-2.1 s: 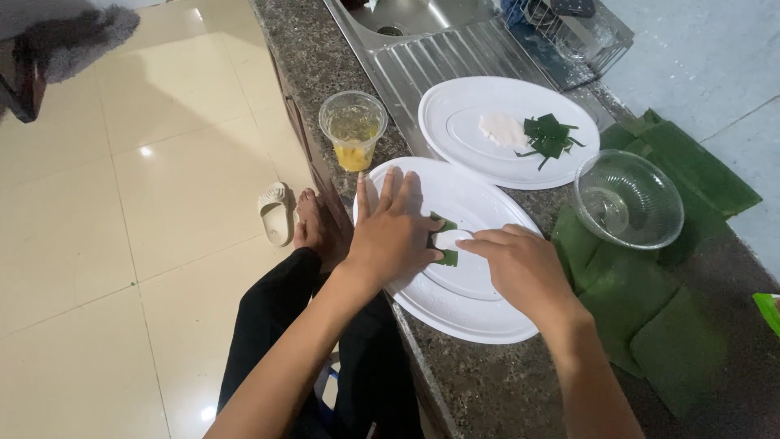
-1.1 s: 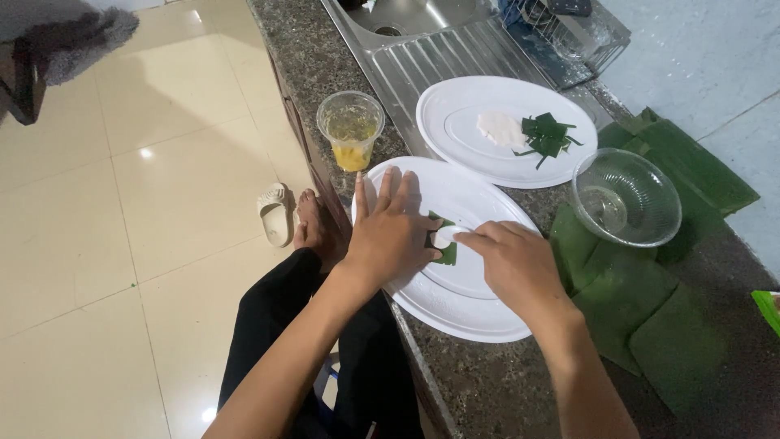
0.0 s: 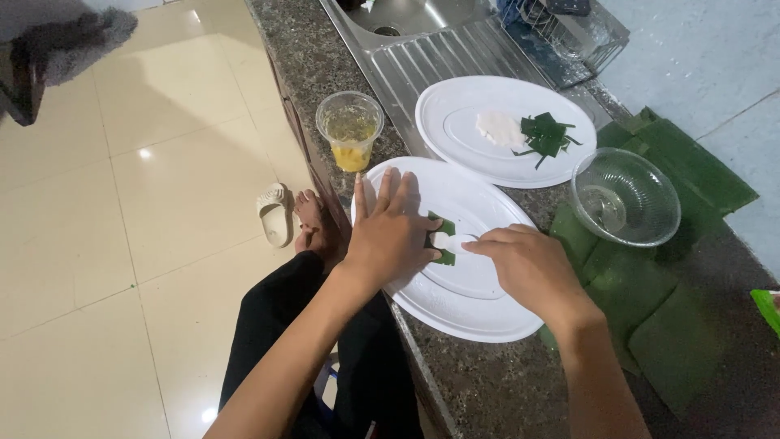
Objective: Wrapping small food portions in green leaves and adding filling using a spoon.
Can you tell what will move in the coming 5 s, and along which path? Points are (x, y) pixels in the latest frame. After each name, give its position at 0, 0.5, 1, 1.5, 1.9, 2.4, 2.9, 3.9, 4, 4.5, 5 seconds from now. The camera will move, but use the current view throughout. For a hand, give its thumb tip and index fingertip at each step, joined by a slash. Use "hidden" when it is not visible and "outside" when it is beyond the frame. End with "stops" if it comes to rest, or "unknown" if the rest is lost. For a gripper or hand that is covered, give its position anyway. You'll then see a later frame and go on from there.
white plastic spoon: (472, 241) (470, 240) (468, 232) (460, 236) (457, 237) (458, 238) (457, 238) (470, 235) (466, 238) (465, 228) (468, 231)
right hand: (495, 249)/(473, 252) (492, 248)/(471, 250) (490, 248)/(467, 244) (482, 249)/(461, 245) (475, 250)/(458, 249) (477, 250)/(459, 248) (478, 251)/(459, 250) (490, 246)/(474, 243) (485, 248)/(470, 249) (487, 240)/(468, 235) (490, 236)/(473, 236)

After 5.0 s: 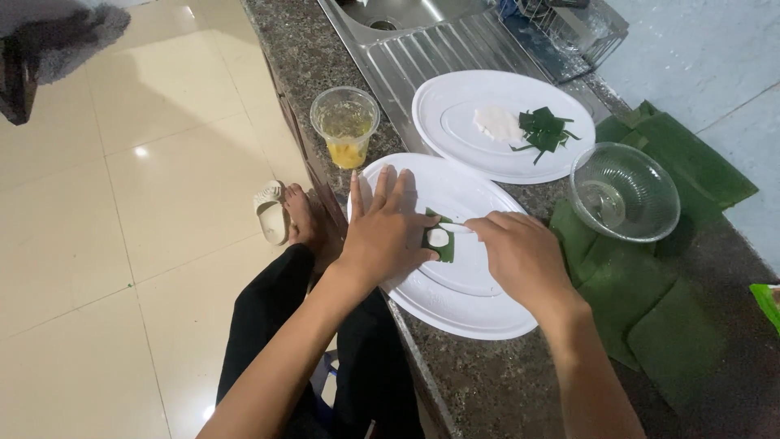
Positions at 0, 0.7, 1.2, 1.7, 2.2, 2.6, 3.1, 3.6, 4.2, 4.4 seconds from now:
white plastic spoon: (466, 228) (515, 228) (383, 118) (387, 163) (405, 197) (396, 203) (386, 211) (396, 201) (474, 169) (486, 202)
clear plastic cup of yellow filling: (345, 126) (345, 126) (347, 130) (352, 173) (372, 205) (379, 211) (379, 212) (386, 213) (362, 147) (350, 119)
left hand: (435, 256)/(434, 224) (428, 240)/(431, 212) (373, 161)/(334, 121) (372, 182)/(338, 142) (386, 209)/(360, 168) (388, 210)/(363, 171) (383, 209)/(362, 173) (380, 203)/(370, 171) (368, 183)/(342, 126) (363, 158)/(344, 119)
right hand: (488, 233)/(471, 233) (501, 234)/(502, 216) (403, 127)/(387, 121) (393, 168)/(384, 157) (426, 210)/(409, 198) (421, 217)/(402, 210) (411, 221)/(392, 215) (405, 204)/(400, 198) (515, 157)/(505, 153) (506, 194)/(496, 190)

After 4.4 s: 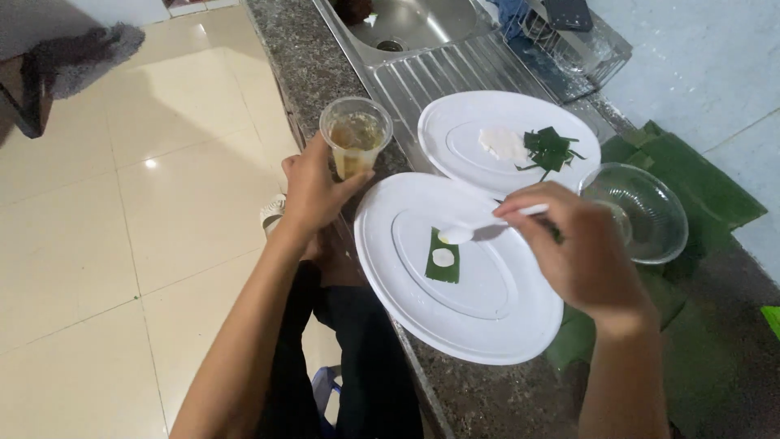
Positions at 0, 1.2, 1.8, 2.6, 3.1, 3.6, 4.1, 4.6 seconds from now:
white plastic spoon: (490, 222) (476, 244) (479, 240) (512, 258) (484, 272) stops
small green leaf wrapper with white dough: (444, 256) (444, 256) (444, 256) (450, 249) (448, 210) (457, 231) (453, 230) (458, 234)
left hand: (368, 175)/(349, 137) (424, 276)/(440, 260) (422, 280)/(434, 263) (430, 238)/(435, 229) (430, 225)/(427, 218) (441, 228)/(444, 216) (436, 220)/(442, 208) (445, 205)/(449, 210)
right hand: (510, 214)/(500, 210) (479, 234)/(467, 239) (486, 230)/(475, 235) (515, 230)/(507, 202) (475, 223)/(469, 207) (476, 221)/(471, 211) (474, 225)/(463, 208) (475, 222)/(457, 211)

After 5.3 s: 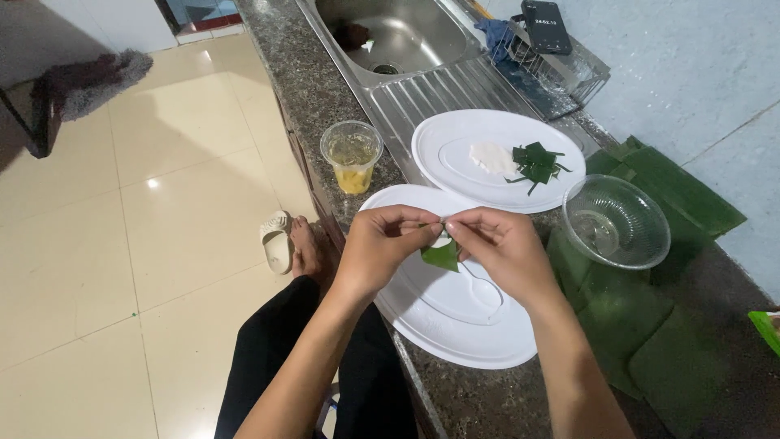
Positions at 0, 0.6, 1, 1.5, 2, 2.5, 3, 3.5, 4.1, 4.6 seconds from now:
small green leaf wrapper with white dough: (440, 246) (440, 251) (439, 252) (440, 253) (442, 245) (440, 226) (433, 227) (430, 225) (438, 234) (442, 242)
left hand: (444, 234)/(439, 219) (442, 243)/(437, 220) (435, 237)/(426, 216) (434, 239)/(416, 219) (434, 253)/(432, 238) (440, 243)/(435, 236) (434, 232)/(438, 224) (436, 228)/(438, 222) (441, 237)/(440, 233) (439, 236)/(440, 235)
right hand: (450, 230)/(443, 223) (451, 235)/(446, 232) (447, 239)/(440, 237) (440, 241)/(436, 240) (447, 234)/(441, 226) (455, 225)/(456, 212) (454, 226)/(441, 223) (450, 230)/(438, 217) (455, 227)/(447, 224) (451, 234)/(442, 231)

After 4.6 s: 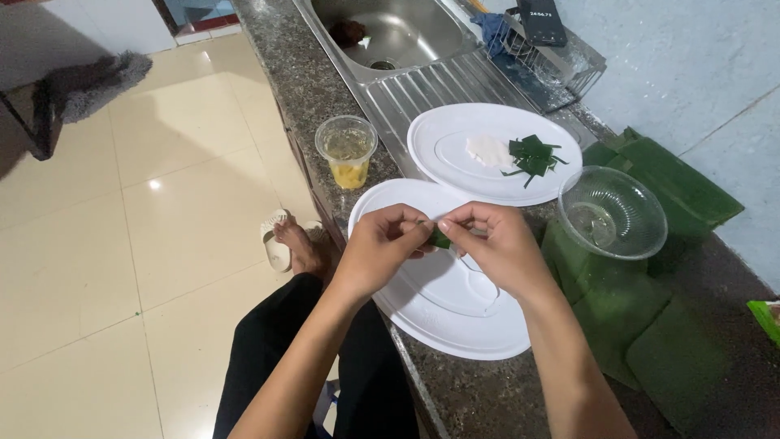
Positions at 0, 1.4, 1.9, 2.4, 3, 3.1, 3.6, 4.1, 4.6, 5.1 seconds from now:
small green leaf wrapper with white dough: (438, 235) (434, 226) (430, 222) (427, 219) (431, 233) (431, 235) (452, 207) (427, 216) (422, 222) (421, 226)
wide green leaf strip: hidden hidden hidden hidden hidden (563, 281) (542, 238) (449, 249) (443, 250) (438, 252)
left hand: (434, 230)/(435, 229) (436, 221)/(408, 200) (428, 221)/(418, 213) (428, 223)/(429, 210) (426, 238)/(430, 228) (427, 235)/(431, 225) (468, 218)/(466, 203) (449, 213)/(448, 205) (451, 222)/(448, 214) (450, 227)/(446, 219)
right hand: (446, 227)/(437, 225) (443, 221)/(441, 217) (439, 216)/(436, 222) (503, 207)/(497, 224) (562, 297)/(585, 274) (563, 300)/(581, 279) (551, 230)/(568, 224) (466, 232)/(464, 212) (467, 222)/(459, 213) (462, 225)/(456, 223)

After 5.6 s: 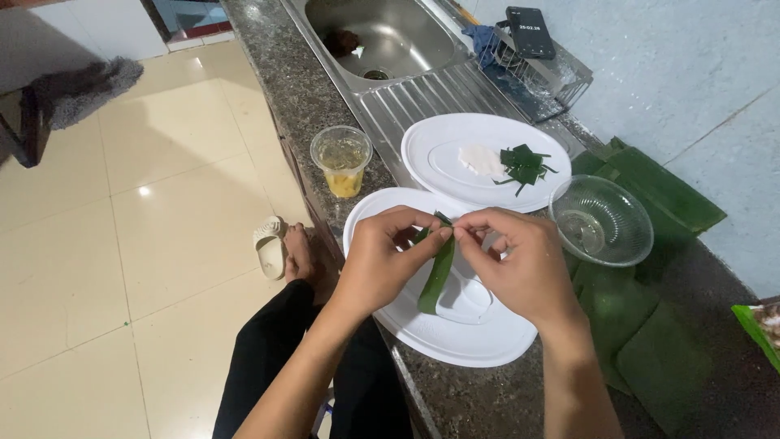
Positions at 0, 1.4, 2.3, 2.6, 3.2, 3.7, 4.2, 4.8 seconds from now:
small green leaf wrapper with white dough: (419, 235) (351, 202) (435, 241) (448, 260) (438, 283) (429, 262) stops
wide green leaf strip: (439, 265) (383, 195) hidden hidden hidden hidden hidden hidden
thin green leaf tie: hidden hidden (511, 255) (452, 270) (438, 267) (422, 289) (411, 270) (433, 265)
left hand: (447, 235)/(445, 229) (348, 188)/(354, 186) (433, 246)/(429, 229) (445, 260)/(450, 255) (438, 281)/(437, 274) (426, 279)/(422, 250) (396, 270)/(398, 266) (422, 254)/(413, 254)
right hand: (460, 233)/(455, 232) (743, 230)/(744, 239) (542, 229)/(533, 242) (469, 238)/(460, 235) (449, 244)/(440, 243) (444, 258)/(439, 249) (435, 265)/(437, 258) (430, 268)/(434, 265)

